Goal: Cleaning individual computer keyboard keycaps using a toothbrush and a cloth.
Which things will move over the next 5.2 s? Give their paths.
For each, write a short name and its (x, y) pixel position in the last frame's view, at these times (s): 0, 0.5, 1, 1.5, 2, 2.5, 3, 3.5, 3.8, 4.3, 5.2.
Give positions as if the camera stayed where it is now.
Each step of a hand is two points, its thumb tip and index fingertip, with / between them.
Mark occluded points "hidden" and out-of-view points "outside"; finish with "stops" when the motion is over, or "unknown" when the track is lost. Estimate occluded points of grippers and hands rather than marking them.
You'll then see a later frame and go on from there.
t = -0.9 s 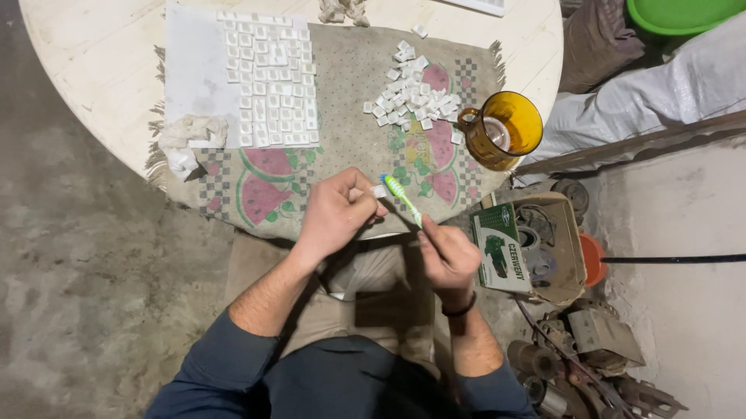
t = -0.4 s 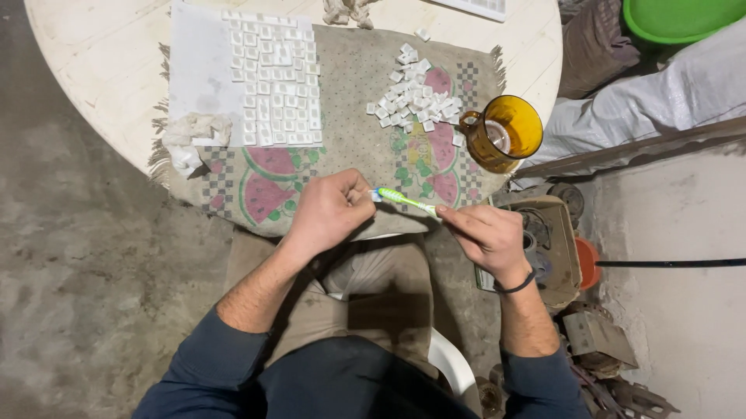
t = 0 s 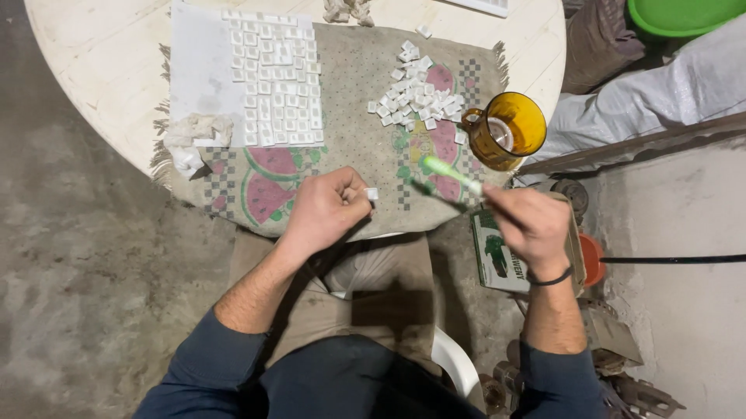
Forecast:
green and white toothbrush: (469, 183) (523, 135) (523, 130) (437, 189) (421, 195) (419, 202) (411, 205) (443, 205) (551, 140) (526, 123) (533, 153)
white keycap: (372, 193) (339, 173) (337, 168) (385, 174) (386, 170) (387, 172) (379, 166) (374, 171) (198, 153) (222, 177) (265, 219)
crumpled white cloth: (194, 140) (194, 140) (194, 140) (194, 140) (194, 140) (194, 140) (194, 140) (194, 140) (186, 148) (177, 159) (282, 236)
left hand: (363, 197)/(360, 200) (336, 185)/(345, 170) (334, 175)/(342, 169) (381, 176)/(385, 179) (385, 171)/(389, 172) (382, 177)/(391, 172) (376, 172)/(388, 157) (369, 177)/(383, 162) (213, 155)/(212, 130) (177, 149)/(180, 137) (263, 228)/(264, 208)
right hand: (494, 202)/(487, 188) (544, 137)/(529, 126) (547, 139)/(544, 128) (459, 210)/(454, 191) (424, 218)/(428, 201) (421, 229)/(425, 210) (414, 233)/(420, 217) (448, 229)/(457, 214) (564, 161)/(569, 151) (571, 108)/(575, 100) (332, 225)/(334, 173)

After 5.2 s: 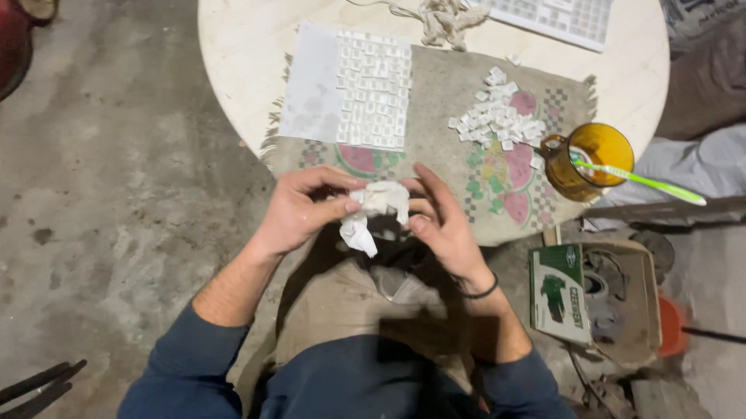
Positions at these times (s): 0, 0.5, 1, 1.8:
crumpled white cloth: (373, 212) (425, 248) (411, 286) (412, 296)
left hand: (353, 204)/(358, 187) (416, 240)/(423, 228) (405, 275)/(408, 261) (403, 295)/(410, 286)
right hand: (412, 216)/(422, 170) (433, 246)/(431, 229) (412, 292)/(422, 274) (422, 302)/(425, 281)

